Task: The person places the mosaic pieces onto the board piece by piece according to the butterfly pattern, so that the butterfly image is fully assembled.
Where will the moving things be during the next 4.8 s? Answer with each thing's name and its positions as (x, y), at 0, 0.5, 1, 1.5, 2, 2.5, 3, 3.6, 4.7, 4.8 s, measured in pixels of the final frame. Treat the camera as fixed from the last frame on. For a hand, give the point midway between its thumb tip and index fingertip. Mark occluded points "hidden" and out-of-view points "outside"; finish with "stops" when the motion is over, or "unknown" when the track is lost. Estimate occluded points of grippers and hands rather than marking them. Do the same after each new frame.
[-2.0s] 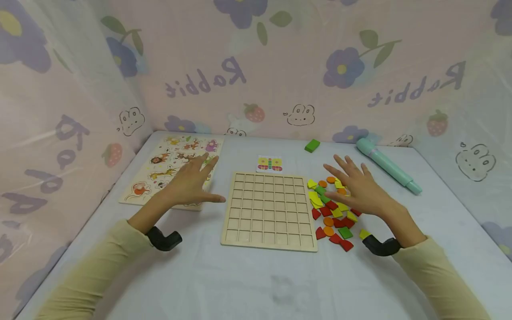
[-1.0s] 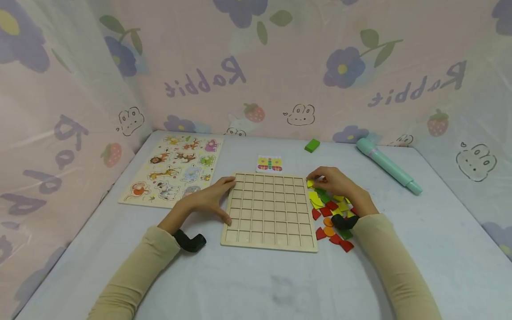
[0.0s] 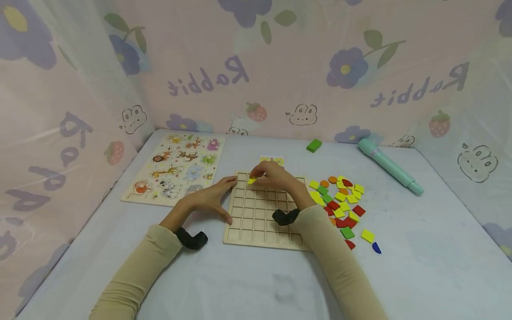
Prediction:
yellow quarter-circle tile: (251, 181) (240, 184) stops
yellow square tile: (314, 185) (314, 185) (314, 185) (313, 184) (312, 184) (312, 180) (313, 184) (308, 181) (249, 185) (250, 184)
right hand: (254, 181) (242, 184) (242, 183) (281, 176) (313, 183) (314, 180) (315, 185) (310, 184) (251, 184) (251, 184)

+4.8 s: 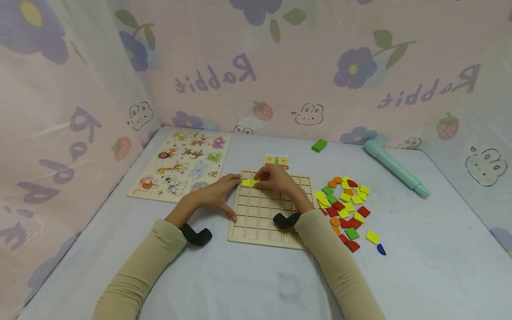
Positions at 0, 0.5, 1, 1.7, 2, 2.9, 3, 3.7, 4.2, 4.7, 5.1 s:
yellow quarter-circle tile: (323, 200) (323, 200) (322, 197) (328, 193) (328, 191) (327, 189) (327, 189) (327, 190) (275, 184) (266, 183) (264, 184)
right hand: (256, 183) (290, 177) (326, 197) (330, 195) (326, 191) (335, 189) (334, 191) (328, 193) (278, 187) (266, 185) (266, 186)

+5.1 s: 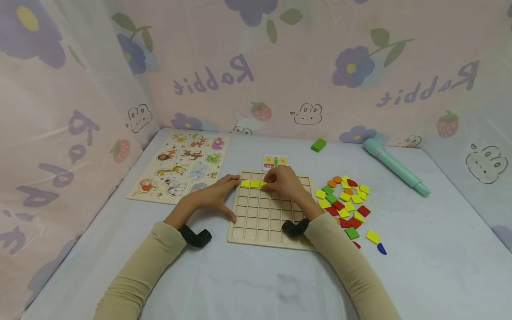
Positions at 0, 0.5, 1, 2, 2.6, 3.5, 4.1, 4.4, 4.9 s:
orange round tile: (337, 180) (337, 180) (336, 179) (293, 180) (275, 186) stops
yellow quarter-circle tile: (345, 178) (345, 178) (345, 178) (345, 178) (345, 178) (344, 179) (343, 180) (339, 176) (326, 173)
right hand: (265, 186) (279, 181) (332, 177) (293, 181) (275, 187) (320, 177) (346, 179) (341, 176) (327, 175)

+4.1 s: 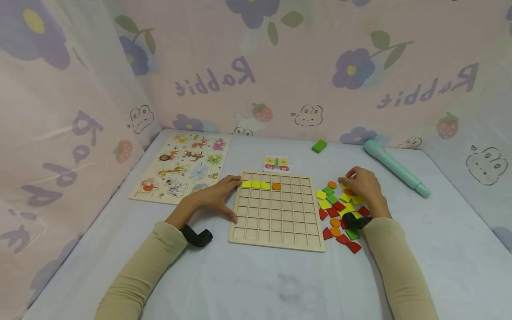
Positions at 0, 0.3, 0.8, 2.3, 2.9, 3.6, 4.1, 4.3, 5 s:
yellow quarter-circle tile: (344, 180) (340, 177) (326, 174) (287, 188) stops
yellow square tile: (346, 197) (346, 197) hidden hidden (344, 196) (341, 192) (300, 187) stops
right hand: (347, 180) (341, 177) (327, 176) (306, 181) (346, 195) (342, 194) (302, 189) (298, 189) (327, 183)

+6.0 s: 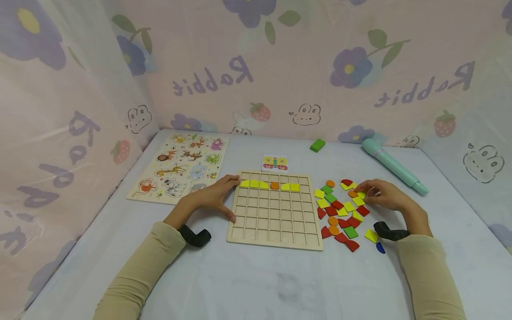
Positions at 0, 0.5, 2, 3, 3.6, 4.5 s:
yellow quarter-circle tile: (361, 195) (361, 195) (303, 187) stops
yellow square tile: (364, 188) (364, 188) (364, 188) (364, 186) (309, 177) (243, 191)
right hand: (364, 196) (364, 196) (306, 188) (366, 187) (310, 179) (243, 193)

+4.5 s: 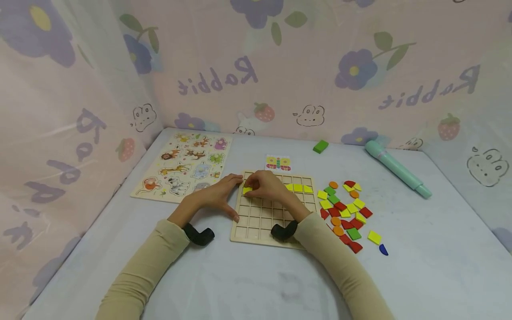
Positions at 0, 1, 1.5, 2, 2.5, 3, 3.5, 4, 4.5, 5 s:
orange round tile: (334, 185) (334, 185) (333, 184) (333, 184) (299, 178) (260, 188) (256, 191) stops
right hand: (246, 192) (276, 185) (330, 180) (337, 185) (299, 180) (259, 191) (256, 194) (278, 187) (322, 191) (323, 195)

